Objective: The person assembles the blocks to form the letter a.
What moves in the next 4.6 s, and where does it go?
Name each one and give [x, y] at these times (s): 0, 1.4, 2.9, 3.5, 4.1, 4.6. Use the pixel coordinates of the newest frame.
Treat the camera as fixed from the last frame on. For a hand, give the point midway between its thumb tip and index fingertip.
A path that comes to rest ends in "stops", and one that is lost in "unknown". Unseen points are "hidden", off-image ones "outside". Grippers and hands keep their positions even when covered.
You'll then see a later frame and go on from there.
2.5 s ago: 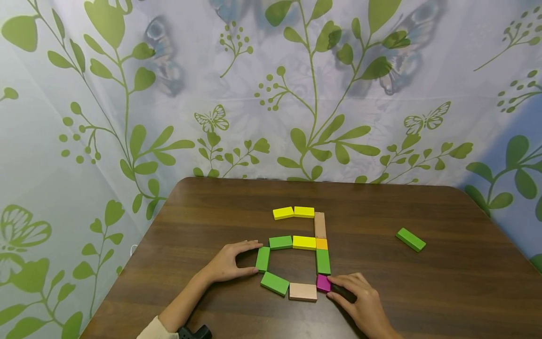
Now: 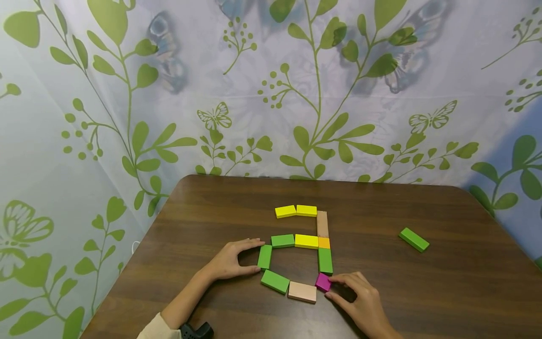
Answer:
right hand: [332, 289] [307, 291] [286, 284] stops

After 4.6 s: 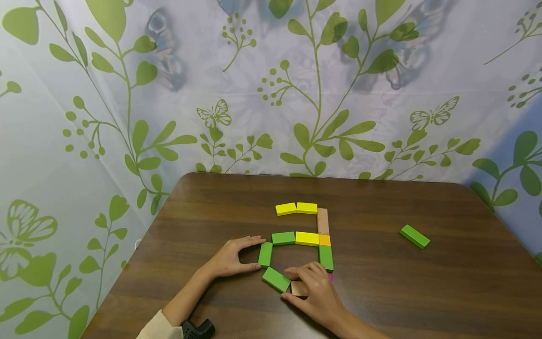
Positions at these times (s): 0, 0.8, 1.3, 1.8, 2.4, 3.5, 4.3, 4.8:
green rectangular block: [415, 236] [415, 236] [415, 236] [415, 236] [415, 236] [412, 240] [357, 276] [350, 280]
right hand: [288, 285] [327, 280] [331, 283] [331, 283] [381, 252] [425, 244] [370, 278] [360, 283]

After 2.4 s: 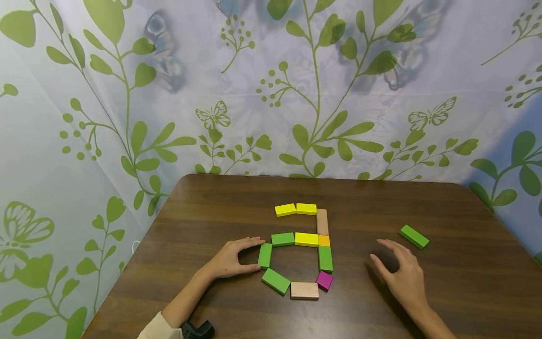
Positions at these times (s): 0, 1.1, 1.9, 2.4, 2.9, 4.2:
green rectangular block: [414, 236] [411, 240] [357, 277] [349, 281] stops
right hand: [380, 252] [424, 244] [369, 279] [360, 284] [358, 283] [373, 268]

